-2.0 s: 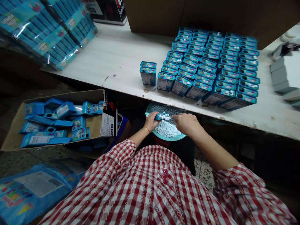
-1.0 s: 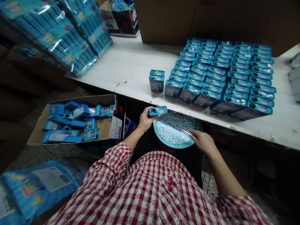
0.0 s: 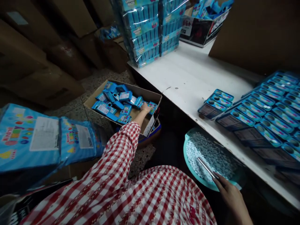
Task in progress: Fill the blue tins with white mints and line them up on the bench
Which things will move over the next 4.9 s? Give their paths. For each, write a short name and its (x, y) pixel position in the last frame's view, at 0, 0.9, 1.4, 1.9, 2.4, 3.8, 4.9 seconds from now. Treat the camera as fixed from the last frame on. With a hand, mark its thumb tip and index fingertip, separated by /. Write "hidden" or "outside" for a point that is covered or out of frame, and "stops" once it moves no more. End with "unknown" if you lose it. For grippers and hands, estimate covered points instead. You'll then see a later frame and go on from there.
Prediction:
metal scoop: (208, 169) (221, 177) (222, 175) (223, 173) (208, 165) (228, 164) (214, 159)
blue mint tin: (151, 108) (182, 165) (179, 174) (186, 157) (189, 147) (205, 151) (195, 143)
left hand: (153, 106)/(148, 102) (179, 179)/(179, 160) (165, 185)/(181, 173) (188, 160)/(186, 146) (192, 147)/(187, 139) (202, 154)/(206, 147) (195, 147)/(192, 136)
right hand: (213, 178)/(212, 173) (229, 187)/(223, 180) unknown

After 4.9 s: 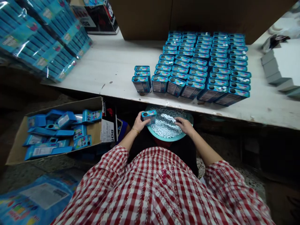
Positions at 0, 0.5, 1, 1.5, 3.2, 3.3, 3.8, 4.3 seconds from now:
blue mint tin: (150, 117) (160, 118) (159, 118) (158, 120) (158, 120) (157, 120) (155, 117) (159, 118)
left hand: (150, 120)/(146, 113) (159, 122)/(158, 115) (158, 122)/(157, 115) (159, 121)/(155, 116) (159, 122)/(156, 116) (158, 121)/(154, 115) (155, 122)/(154, 115) (156, 122)/(157, 115)
right hand: (175, 123)/(174, 119) (173, 120)/(172, 118) (175, 119)/(175, 118) (169, 125)/(168, 123) (168, 125)/(167, 123) (168, 124)/(168, 122) (176, 122)/(173, 118) (171, 119)/(169, 116)

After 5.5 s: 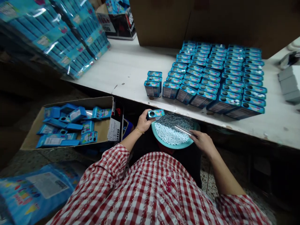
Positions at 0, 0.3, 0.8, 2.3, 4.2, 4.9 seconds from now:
metal scoop: (184, 131) (184, 132) (178, 133) (172, 135) (182, 122) (177, 130)
blue mint tin: (152, 88) (152, 88) (155, 83) (171, 49) stops
blue mint tin: (154, 79) (154, 79) (156, 77) (173, 46) stops
blue mint tin: (155, 74) (155, 74) (156, 73) (175, 43) stops
blue mint tin: (156, 114) (151, 95) (154, 92) (169, 57) stops
blue mint tin: hidden hidden hidden (87, 113) (146, 143) (152, 127)
left hand: (155, 118)/(153, 111) (153, 99)/(147, 90) (153, 101)/(160, 79) (94, 116)/(88, 112) (146, 148)/(146, 141) (153, 132)/(151, 125)
right hand: (190, 135)/(188, 131) (190, 137)/(188, 134) (185, 138)/(182, 134) (176, 140)/(177, 137) (183, 128)/(182, 129) (178, 132)/(176, 131)

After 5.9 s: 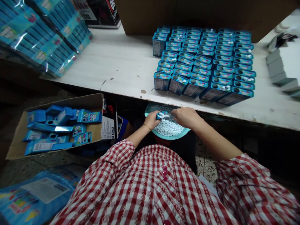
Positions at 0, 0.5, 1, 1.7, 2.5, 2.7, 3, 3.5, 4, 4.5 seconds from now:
metal scoop: (168, 115) (174, 117) (171, 121) (168, 115) (175, 124) (169, 121) (170, 118) (170, 116) (180, 121) (168, 121)
blue mint tin: (162, 116) (160, 116) (151, 114) (159, 115) (154, 116) (159, 118) (151, 113) (161, 116) (156, 114) (156, 116)
left hand: (160, 120)/(161, 114) (160, 120)/(160, 113) (153, 117)/(150, 112) (158, 119)/(159, 112) (156, 117)/(154, 112) (160, 118)/(157, 113) (153, 116)/(150, 110) (160, 120)/(160, 113) (158, 118)/(156, 113) (156, 117)/(153, 111)
right hand: (174, 117)/(173, 116) (184, 122)/(180, 117) (170, 123)/(169, 121) (175, 118)/(172, 114) (179, 126)/(178, 123) (169, 123)/(168, 120) (175, 123)/(173, 119) (175, 119)/(173, 115) (184, 124)/(183, 122) (171, 123)/(170, 120)

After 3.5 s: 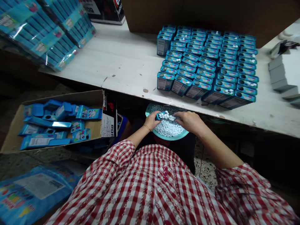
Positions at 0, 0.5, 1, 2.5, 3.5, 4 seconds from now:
metal scoop: (171, 117) (181, 122) (169, 121) (173, 115) (166, 113) (183, 118)
blue mint tin: (162, 116) (157, 114) (157, 115) (158, 116) (153, 114) (157, 88)
left hand: (161, 120)/(161, 113) (159, 118)/(156, 113) (157, 117)/(154, 111) (161, 120)/(159, 113) (155, 118)/(153, 111) (157, 91)/(154, 84)
right hand: (176, 120)/(174, 116) (185, 125)/(183, 123) (171, 124)/(170, 120) (180, 119)/(177, 115) (176, 118)/(174, 113) (190, 126)/(188, 120)

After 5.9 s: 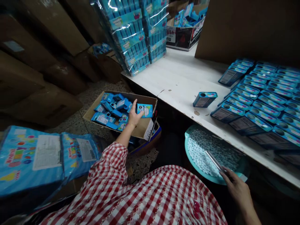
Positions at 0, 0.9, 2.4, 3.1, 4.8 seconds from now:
metal scoop: (216, 162) (206, 151) (225, 154) (210, 156) (209, 158)
blue mint tin: (144, 111) (168, 161) (207, 145) (202, 148) (199, 147)
left hand: (144, 113)/(140, 103) (165, 169)/(172, 154) (207, 151)/(209, 144) (207, 146)/(198, 139) (203, 147)/(197, 139)
right hand: (219, 172)/(220, 167) (206, 154)/(205, 151) (232, 159)/(231, 159) (208, 157)/(208, 154) (210, 159)/(209, 155)

